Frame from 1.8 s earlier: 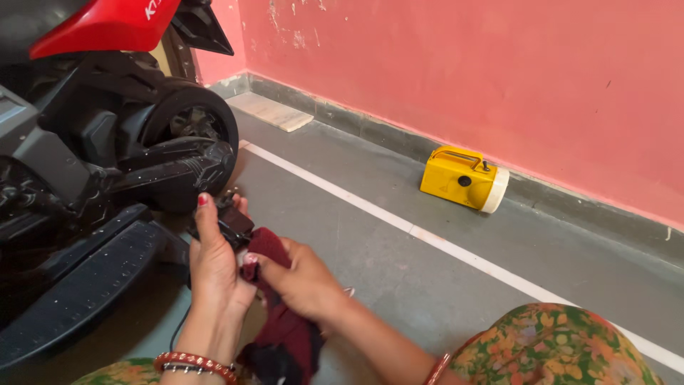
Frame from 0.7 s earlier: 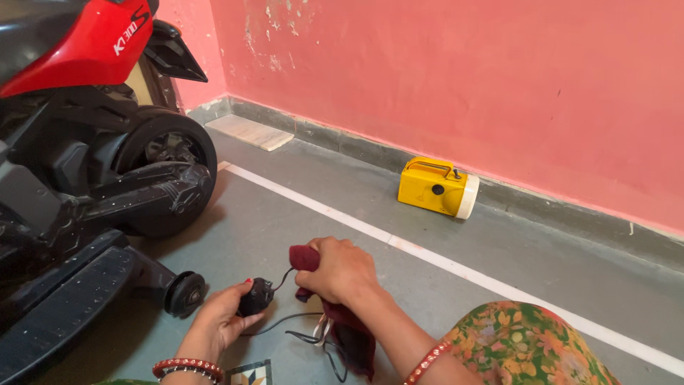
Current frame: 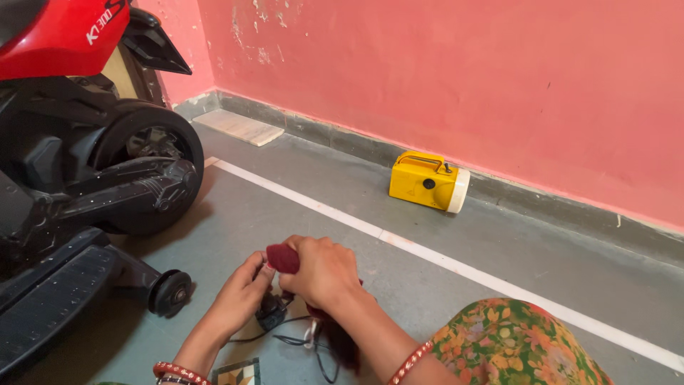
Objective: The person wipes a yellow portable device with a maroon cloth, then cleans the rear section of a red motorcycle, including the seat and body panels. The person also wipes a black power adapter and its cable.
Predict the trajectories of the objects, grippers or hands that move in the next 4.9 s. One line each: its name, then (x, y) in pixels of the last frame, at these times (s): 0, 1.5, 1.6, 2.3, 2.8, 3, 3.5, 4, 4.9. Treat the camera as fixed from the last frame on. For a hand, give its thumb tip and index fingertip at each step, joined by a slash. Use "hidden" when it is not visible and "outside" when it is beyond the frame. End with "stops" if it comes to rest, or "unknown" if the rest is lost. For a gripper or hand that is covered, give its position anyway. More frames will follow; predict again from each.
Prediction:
maroon and black cloth: (326, 323) (300, 270) (311, 259) (333, 244) (314, 290) stops
black power adapter with cable: (271, 312) (184, 331) (175, 332) (190, 333) (196, 324) (197, 324) (192, 323) stops
left hand: (274, 265)/(285, 263) (198, 228)/(220, 240) (162, 213)/(183, 230) (156, 232)/(176, 242) (185, 239)/(204, 247) (201, 240)/(219, 253) (190, 229)/(205, 244) (151, 241)/(172, 247) (138, 230)/(157, 241)
right hand: (284, 282)/(289, 254) (265, 217)/(243, 172) (269, 207)/(243, 162) (307, 180)/(325, 160) (264, 232)/(279, 216) (269, 212)/(259, 218) (280, 206)/(270, 222) (362, 187)/(352, 192) (304, 211)/(305, 210)

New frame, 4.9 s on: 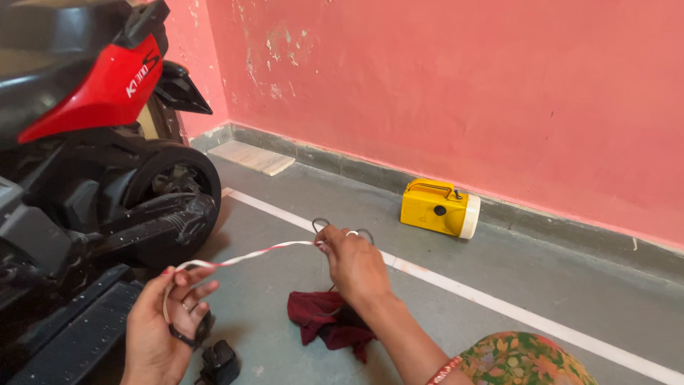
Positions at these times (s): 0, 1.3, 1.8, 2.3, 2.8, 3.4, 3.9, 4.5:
black power adapter with cable: (219, 363) (219, 368) (216, 366) (218, 356) (219, 357) (224, 357) (217, 352) (232, 353)
left hand: (170, 268)/(188, 278) (272, 237)/(264, 253) (266, 226)/(256, 240) (171, 216)/(185, 232) (216, 205)/(237, 224) (253, 215)/(264, 242) (201, 244)/(217, 262) (316, 241)/(312, 243)
right hand: (323, 246)/(323, 244) (299, 301)/(274, 240) (303, 302)/(281, 241) (336, 254)/(351, 244) (337, 229)/(342, 236) (340, 227)/(333, 232) (329, 226)/(319, 225) (318, 221)/(310, 222)

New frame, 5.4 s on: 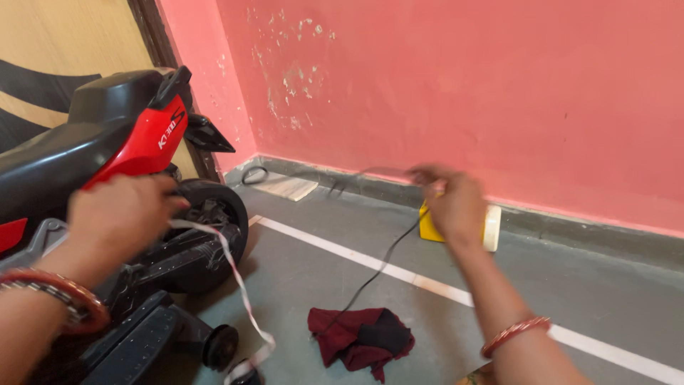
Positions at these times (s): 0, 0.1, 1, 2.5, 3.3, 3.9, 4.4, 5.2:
maroon and black cloth: (360, 337) (360, 337) (360, 337) (355, 307) (397, 313) (287, 345) (317, 363) (382, 338)
black power adapter with cable: (244, 375) (245, 373) (245, 376) (323, 285) (254, 382) outside outside outside
left hand: (183, 203)/(164, 196) (166, 182)/(149, 175) (298, 246)/(299, 259) (334, 155)/(341, 171) (266, 290)/(278, 297) (287, 330)/(290, 318) (284, 336)/(282, 350) (225, 306)/(242, 321)
right hand: (425, 183)/(412, 168) (440, 159)/(434, 152) (361, 303)/(353, 303) (364, 206)/(345, 231) (432, 242)/(404, 244) (264, 348)/(268, 310) (281, 328)/(298, 318) (347, 302)/(357, 295)

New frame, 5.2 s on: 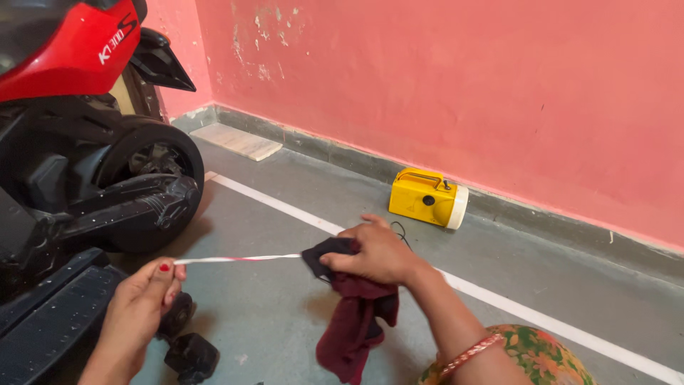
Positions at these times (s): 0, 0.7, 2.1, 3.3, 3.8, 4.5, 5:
maroon and black cloth: (353, 305) (323, 316) (275, 284) (278, 315) (300, 320) (321, 294) (401, 226)
black power adapter with cable: (192, 357) (204, 370) (236, 347) (217, 363) (207, 359) (212, 350) (217, 262)
left hand: (175, 262)/(194, 281) (249, 274)/(261, 263) (247, 282)/(253, 263) (204, 250)/(221, 254) (137, 249)/(153, 251) (242, 242)/(257, 226) (193, 218)/(167, 216)
right hand: (327, 265)/(334, 260) (299, 286)/(309, 274) (273, 266)/(270, 252) (237, 310)/(242, 269) (281, 303)/(283, 261) (309, 279)/(309, 253) (420, 155)/(404, 156)

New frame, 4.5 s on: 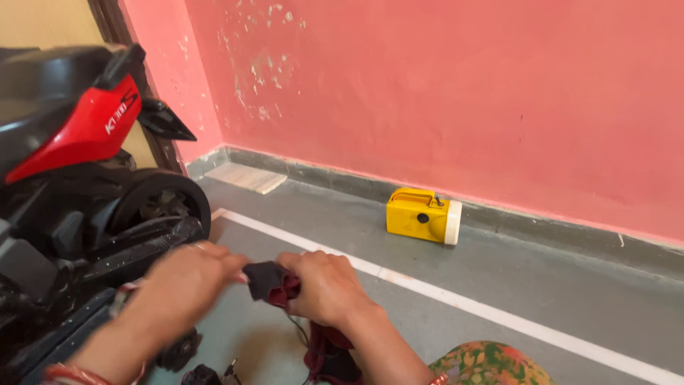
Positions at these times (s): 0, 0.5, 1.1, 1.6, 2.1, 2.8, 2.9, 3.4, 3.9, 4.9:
maroon and black cloth: (305, 319) (369, 250) (266, 296) (316, 289) (301, 304) (331, 288) (331, 289) (347, 249) (275, 306) (317, 303)
black power adapter with cable: (201, 376) (211, 294) (94, 308) (167, 243) (227, 324) (113, 303) (101, 307) (223, 310) (225, 335) (173, 330)
left hand: (226, 275)/(242, 259) (186, 256)/(166, 257) (247, 248)/(224, 264) (129, 247)/(138, 250) (290, 278)/(276, 258) (104, 221)/(112, 235) (92, 231)/(97, 244) (206, 257)/(200, 271) (247, 254)/(236, 263) (283, 236)/(287, 220)
right hand: (293, 305)/(293, 280) (378, 182)/(368, 183) (260, 291)/(285, 289) (306, 279)/(326, 266) (302, 275)/(321, 255) (341, 268)/(332, 247) (344, 267)/(325, 244) (372, 197)/(328, 205) (269, 276)/(267, 254) (303, 273)/(292, 264)

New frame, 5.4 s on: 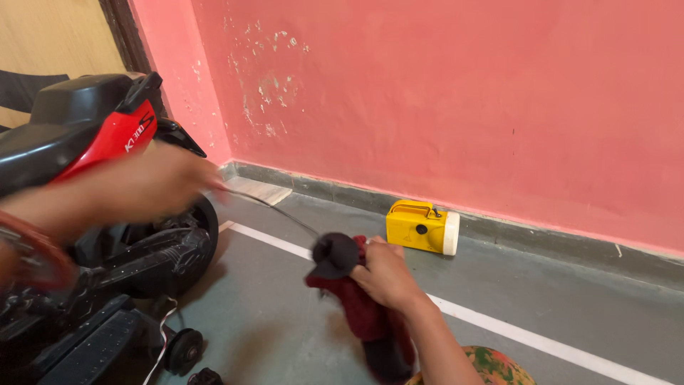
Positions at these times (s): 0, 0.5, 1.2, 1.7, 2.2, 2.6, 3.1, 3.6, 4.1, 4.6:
maroon and black cloth: (358, 294) (308, 312) (357, 299) (348, 318) outside outside (383, 297) (421, 307) (394, 294) (333, 235)
black power adapter with cable: (205, 378) (199, 377) (223, 167) (210, 377) (209, 375) (225, 377) (341, 239) (347, 269) (337, 261) hidden
left hand: (206, 188)/(214, 199) (240, 251)/(240, 237) (189, 170)/(204, 179) (233, 261)/(236, 265) outside/(217, 344) outside/(232, 371) (335, 255)/(341, 235) (367, 265)/(365, 263) (357, 252)/(362, 248) (303, 202)/(293, 217)
right hand: (353, 267)/(359, 262) (307, 284)/(316, 281) (363, 277)/(363, 258) (330, 291)/(333, 273) outside/(252, 377) outside/(260, 381) (373, 265)/(370, 257) (381, 269)/(381, 263) (365, 267)/(370, 259) (335, 203)/(328, 187)

